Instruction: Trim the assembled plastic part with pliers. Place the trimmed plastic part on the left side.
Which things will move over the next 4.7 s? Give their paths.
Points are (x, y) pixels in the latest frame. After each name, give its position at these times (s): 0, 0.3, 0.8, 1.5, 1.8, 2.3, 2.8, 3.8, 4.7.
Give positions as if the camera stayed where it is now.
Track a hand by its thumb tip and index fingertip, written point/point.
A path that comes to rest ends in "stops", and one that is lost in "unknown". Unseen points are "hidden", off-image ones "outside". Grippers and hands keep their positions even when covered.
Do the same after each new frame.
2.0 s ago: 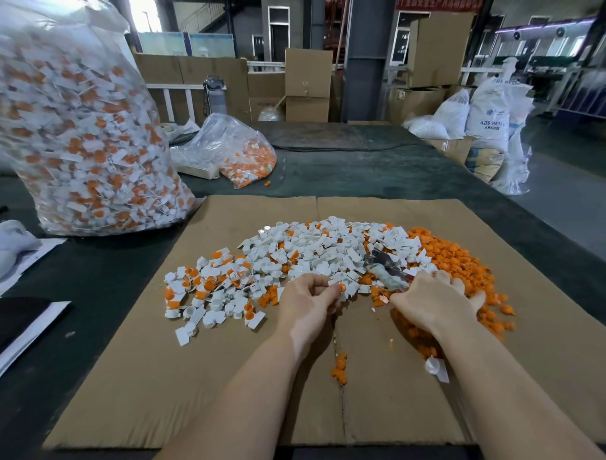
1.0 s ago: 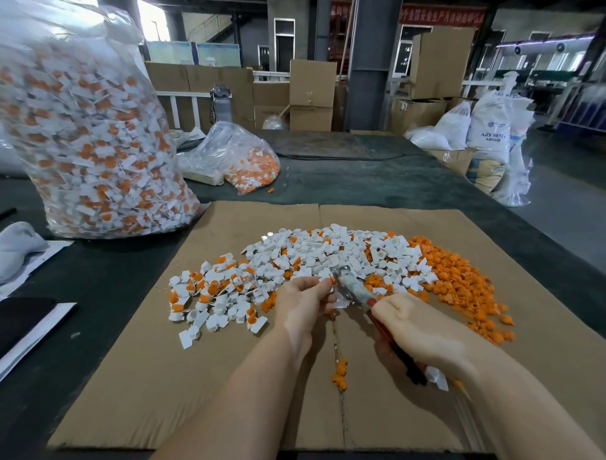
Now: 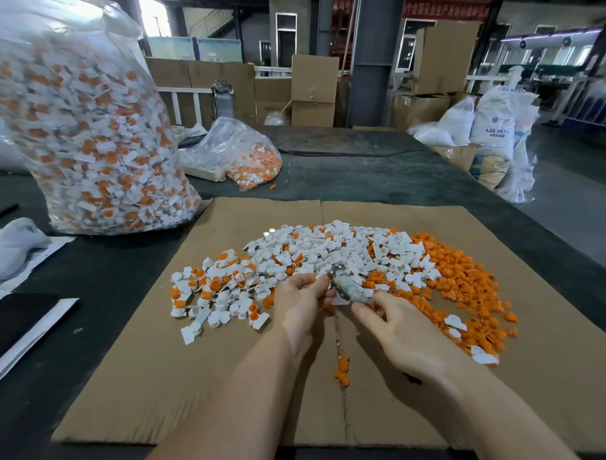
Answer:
pliers with red and black handles: (365, 301) (365, 300) (406, 287) stops
small white and orange plastic part: (329, 277) (329, 278) (333, 286) (343, 299) (343, 302) (262, 258) hidden hidden hidden
small white and orange plastic part: hidden hidden hidden hidden hidden hidden hidden (325, 291) (358, 292)
left hand: (326, 278)/(329, 279) (325, 278)/(328, 277) (328, 281)/(337, 271) (353, 310)/(350, 286) (352, 307)/(350, 286) (264, 257)/(262, 251) (285, 265)/(285, 258) (328, 283)/(336, 280) (361, 291)/(362, 284)
right hand: (352, 298)/(365, 318) (355, 302)/(360, 307) (396, 289)/(419, 277) (352, 301)/(347, 299) (352, 304)/(346, 304) (384, 300)/(376, 293) (385, 309)/(377, 300) (367, 295)/(364, 294) (363, 297)/(359, 295)

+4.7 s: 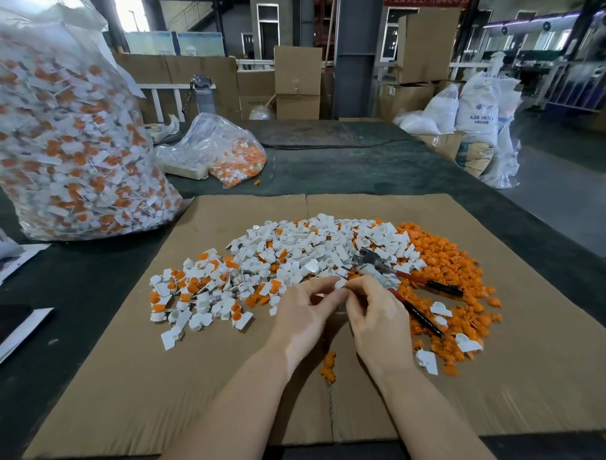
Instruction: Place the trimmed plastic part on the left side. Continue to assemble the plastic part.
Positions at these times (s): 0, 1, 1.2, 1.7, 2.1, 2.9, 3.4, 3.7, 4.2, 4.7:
pliers with red and black handles: (389, 277) (389, 277) (389, 277) (389, 277) (387, 275) (359, 282) (351, 289) (352, 289) (391, 278) (388, 275)
small white and orange plastic part: (342, 285) (327, 289) (326, 289) (327, 291) (326, 285) (320, 267) (314, 265) (315, 265) (314, 281) (322, 292)
left hand: (344, 284)/(346, 278) (325, 290)/(329, 281) (325, 290)/(332, 279) (328, 289)/(334, 280) (331, 283)/(330, 277) (319, 268)/(318, 263) (310, 267)/(311, 262) (312, 267)/(311, 262) (312, 277)/(317, 264) (323, 291)/(324, 272)
right hand: (346, 291)/(343, 289) (335, 294)/(337, 285) (333, 298)/(329, 274) (334, 296)/(325, 276) (361, 276)/(369, 257) (355, 289)/(368, 310) (345, 294)/(355, 310) (342, 292)/(359, 303) (377, 282)/(402, 273) (330, 296)/(326, 294)

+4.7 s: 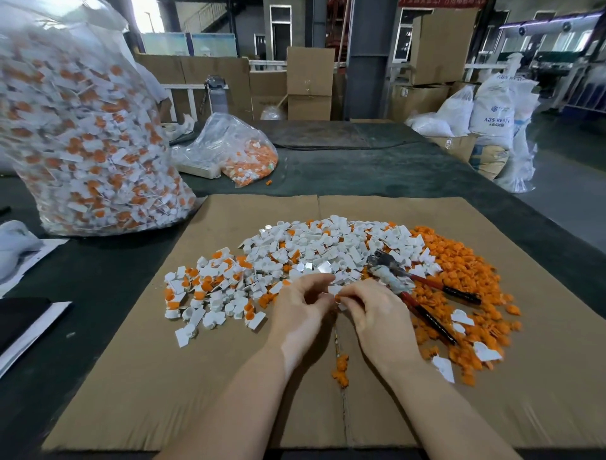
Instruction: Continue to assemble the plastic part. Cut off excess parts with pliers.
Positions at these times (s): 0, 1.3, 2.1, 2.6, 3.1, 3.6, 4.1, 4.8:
small white and orange plastic part: hidden hidden hidden (329, 285) (338, 290) (340, 299) stops
left hand: (336, 293)/(338, 274) (302, 283)/(261, 259) (322, 286)/(320, 275) (328, 285)/(334, 272) (336, 287)/(334, 287) (335, 296)/(339, 282) (328, 292)/(333, 282) (329, 294)/(337, 285)
right hand: (343, 298)/(340, 296) (388, 296)/(378, 284) (368, 302)/(373, 298) (361, 297)/(357, 288) (352, 296)/(355, 296) (346, 312)/(357, 322) (335, 307)/(343, 301) (340, 305)/(338, 291)

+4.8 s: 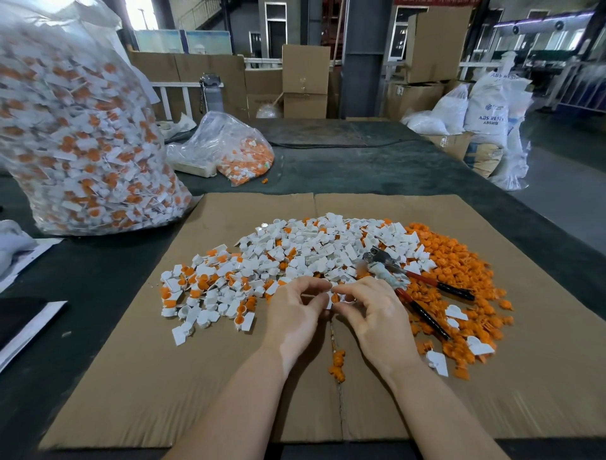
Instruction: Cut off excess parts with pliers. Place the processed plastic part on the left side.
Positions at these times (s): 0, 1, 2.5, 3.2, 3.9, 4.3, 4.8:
pliers with red and black handles: (400, 277) (398, 279) (357, 291) (391, 276) (391, 271) stops
small white and orange plastic part: (333, 298) (330, 289) (320, 265) (320, 279) (334, 289) (333, 293) (293, 268)
left hand: (326, 291)/(333, 282) (330, 285)/(329, 278) (317, 271)/(315, 261) (322, 276)/(319, 263) (340, 297)/(339, 274) (338, 295)/(341, 275) (298, 272)/(294, 254)
right hand: (336, 301)/(334, 288) (397, 289)/(417, 272) (349, 294)/(360, 309) (375, 276)/(404, 270) (348, 292)/(344, 287) (340, 300)/(341, 297) (365, 282)/(364, 284)

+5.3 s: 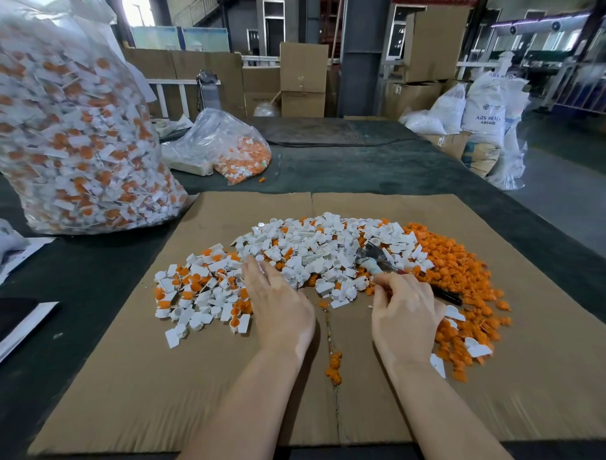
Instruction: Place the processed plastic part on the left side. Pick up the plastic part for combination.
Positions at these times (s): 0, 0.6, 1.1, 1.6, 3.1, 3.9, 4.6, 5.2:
pliers with red and black handles: (389, 271) (389, 271) (389, 271) (389, 271) (389, 271) (389, 271) (389, 275) (360, 274)
small white and orange plastic part: hidden hidden hidden (333, 290) (334, 293) (333, 294) (332, 288) (320, 263)
left hand: (293, 281)/(255, 252) (320, 281)/(328, 267) (320, 282)/(327, 275) (333, 287)/(329, 283) (327, 286)/(332, 290) (325, 284)/(331, 282) (331, 284)/(330, 283) (322, 262)/(323, 263)
right hand: (382, 285)/(374, 279) (381, 298)/(373, 288) (366, 310)/(363, 302) (351, 294)/(351, 292) (338, 301)/(348, 310) (335, 298)/(331, 283) (388, 294)/(404, 269) (355, 281)/(369, 300)

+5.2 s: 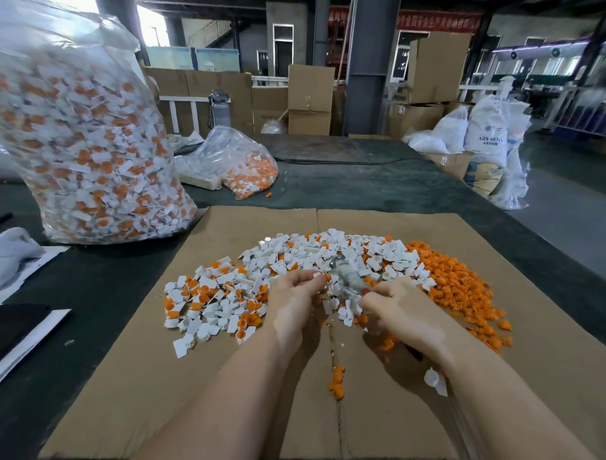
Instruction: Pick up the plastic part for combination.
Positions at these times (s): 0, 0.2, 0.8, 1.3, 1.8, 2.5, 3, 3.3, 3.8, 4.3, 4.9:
pliers with red and black handles: (364, 290) (358, 296) (360, 301) (362, 300) (389, 293) stops
small white and orange plastic part: (325, 278) (320, 276) (323, 274) (316, 283) (323, 296) (334, 308) (334, 309) (288, 278) hidden hidden hidden
left hand: (326, 277)/(328, 279) (319, 276)/(321, 277) (322, 273)/(324, 277) (317, 283)/(317, 281) (315, 291)/(323, 282) (338, 313)/(340, 291) (342, 310)/(342, 290) (289, 276)/(288, 268) (288, 281)/(292, 264) (347, 304)/(344, 302) (342, 308)/(342, 294)
right hand: (358, 297)/(372, 316) (355, 309)/(365, 327) (353, 310)/(364, 317) (345, 310)/(370, 307) (372, 298)/(405, 280) (354, 312)/(347, 302) (345, 311)/(346, 311) (366, 306)/(364, 303) (362, 323)/(362, 317) (354, 324)/(354, 316) (361, 321)/(352, 307)

